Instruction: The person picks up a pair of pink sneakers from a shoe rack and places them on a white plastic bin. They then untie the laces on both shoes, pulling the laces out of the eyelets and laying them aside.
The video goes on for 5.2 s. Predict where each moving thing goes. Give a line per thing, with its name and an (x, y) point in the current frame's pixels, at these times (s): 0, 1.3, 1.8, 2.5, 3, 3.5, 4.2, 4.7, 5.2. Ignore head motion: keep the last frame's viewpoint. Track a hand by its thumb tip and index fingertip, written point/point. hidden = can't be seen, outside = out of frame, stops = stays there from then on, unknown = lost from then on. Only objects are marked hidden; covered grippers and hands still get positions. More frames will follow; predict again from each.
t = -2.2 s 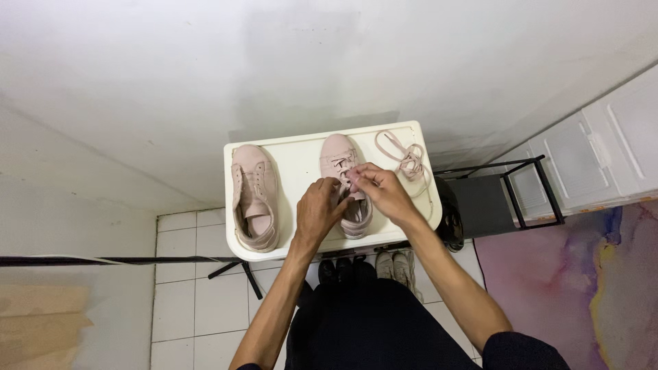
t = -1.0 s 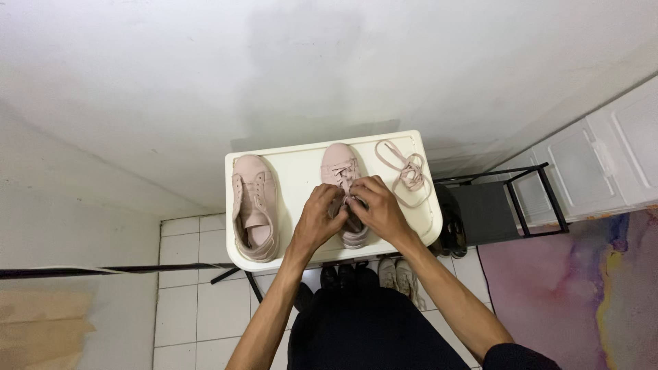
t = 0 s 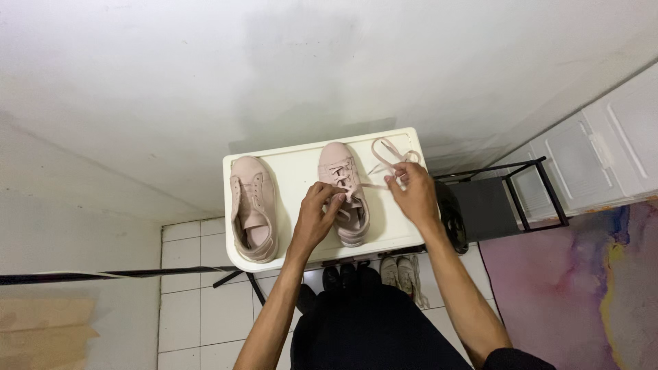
pink shoelace: (351, 183) (352, 177) (347, 176) (342, 182) (344, 183) (346, 181) (343, 181) (337, 182) (346, 180)
left hand: (343, 196)/(344, 193) (348, 209)/(344, 189) (345, 197)/(345, 187) (302, 185)/(300, 189) (244, 173)/(227, 162) (340, 192)/(332, 171) (335, 180)/(334, 180) (322, 174)/(325, 172) (344, 187)/(339, 188)
right hand: (387, 179)/(394, 170) (364, 176)/(362, 173) (356, 202)/(355, 185) (364, 186)/(358, 183) (409, 170)/(410, 160) (356, 205)/(363, 194) (362, 206)/(361, 196) stops

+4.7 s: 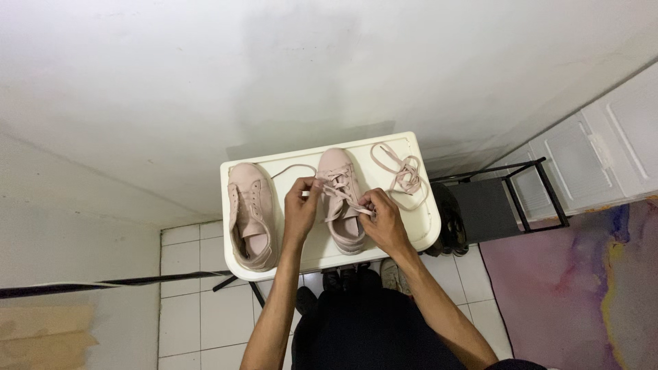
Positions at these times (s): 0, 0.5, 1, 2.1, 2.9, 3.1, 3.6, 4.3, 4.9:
pink shoelace: (336, 189) (345, 187) (341, 185) (344, 183) (347, 181) (343, 182) (335, 182) stops
left hand: (321, 181)/(323, 179) (343, 193)/(338, 195) (323, 182)/(318, 169) (347, 204)/(347, 196) (346, 207)/(344, 194) (344, 214)/(327, 192) (336, 209)/(329, 210) (333, 204)/(333, 198) (318, 188)/(320, 187)
right hand: (362, 212)/(361, 204) (363, 214)/(361, 206) (360, 203)/(359, 200) (358, 202)/(356, 197) (396, 167)/(395, 166) (378, 185)/(378, 174) (341, 195)/(343, 193) (339, 221)/(350, 212) (337, 215)/(346, 213)

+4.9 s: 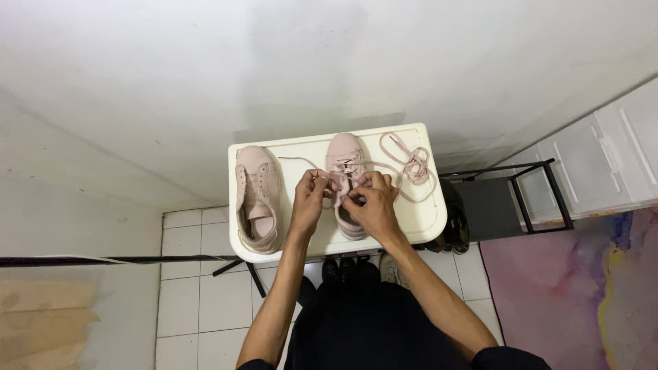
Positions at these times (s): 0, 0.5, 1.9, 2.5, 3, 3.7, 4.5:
left hand: (325, 176)/(328, 175) (339, 179)/(330, 162) (309, 157)/(313, 164) (338, 175)/(340, 182) (301, 173)/(308, 174) (299, 169)/(305, 176) (267, 148)/(270, 158)
right hand: (344, 203)/(352, 202) (350, 197)/(352, 187) (362, 196)/(360, 189) (342, 214)/(342, 209) (415, 167)/(422, 153) (341, 194)/(348, 195) (349, 190)/(351, 178)

